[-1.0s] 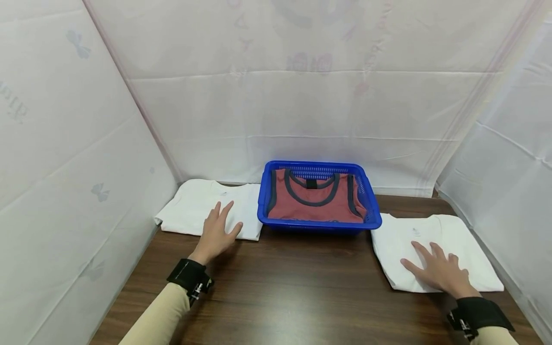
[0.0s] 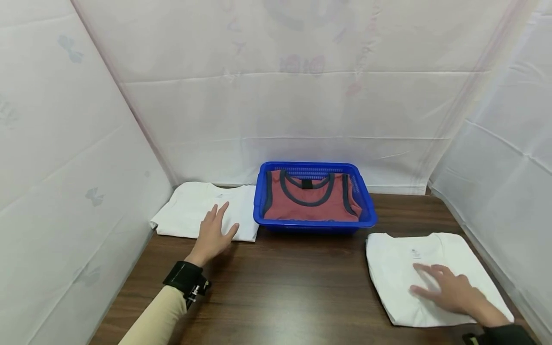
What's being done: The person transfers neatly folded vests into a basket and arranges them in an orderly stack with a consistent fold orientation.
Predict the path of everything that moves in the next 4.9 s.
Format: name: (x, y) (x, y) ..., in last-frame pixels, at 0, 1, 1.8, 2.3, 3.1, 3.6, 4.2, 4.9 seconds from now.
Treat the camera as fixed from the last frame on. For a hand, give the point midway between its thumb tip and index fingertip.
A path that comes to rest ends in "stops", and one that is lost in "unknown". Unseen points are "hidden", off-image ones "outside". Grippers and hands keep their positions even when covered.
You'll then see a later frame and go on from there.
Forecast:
folded white vest: (433, 278) (413, 281) (369, 284) (342, 284) (319, 286) (317, 286) (316, 286) (315, 282)
left hand: (224, 214) (216, 218) (220, 230) (227, 240) (246, 245) (264, 253) (269, 255) (263, 250)
right hand: (410, 273) (426, 256) (388, 261) (366, 263) (345, 265) stops

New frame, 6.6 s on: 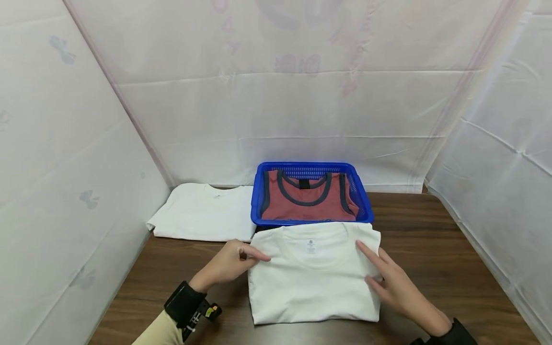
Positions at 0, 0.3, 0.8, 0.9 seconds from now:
folded white vest: (314, 273) (316, 263) (316, 240) (316, 234)
left hand: (257, 260) (256, 252) (254, 228) (256, 225)
right hand: (357, 261) (358, 258) (360, 243) (360, 238)

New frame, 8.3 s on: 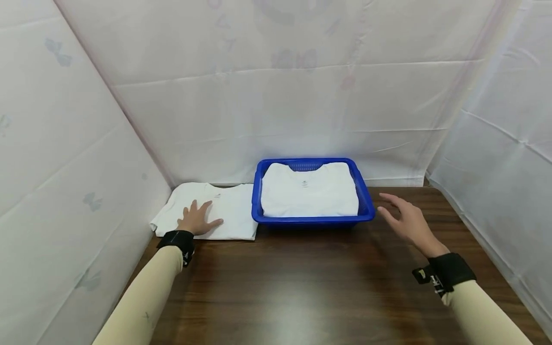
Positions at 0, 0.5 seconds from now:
right hand: (374, 202) (380, 214)

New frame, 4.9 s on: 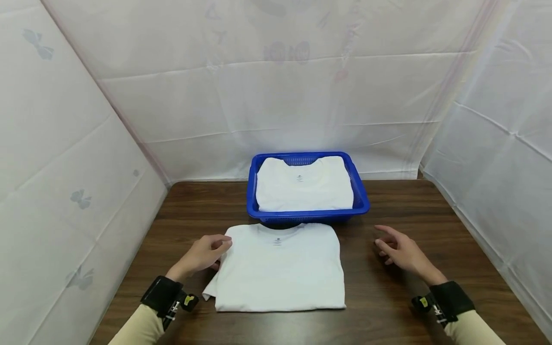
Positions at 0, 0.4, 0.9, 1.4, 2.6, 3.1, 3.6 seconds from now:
folded white vest: (280, 267) (298, 268) (322, 270) (326, 270) (322, 268) stops
left hand: (224, 243) (241, 244) (263, 245) (267, 248) (272, 253) (269, 255) (261, 259)
right hand: (370, 235) (370, 236) (368, 237) (361, 240) (350, 259) (352, 259) (357, 265)

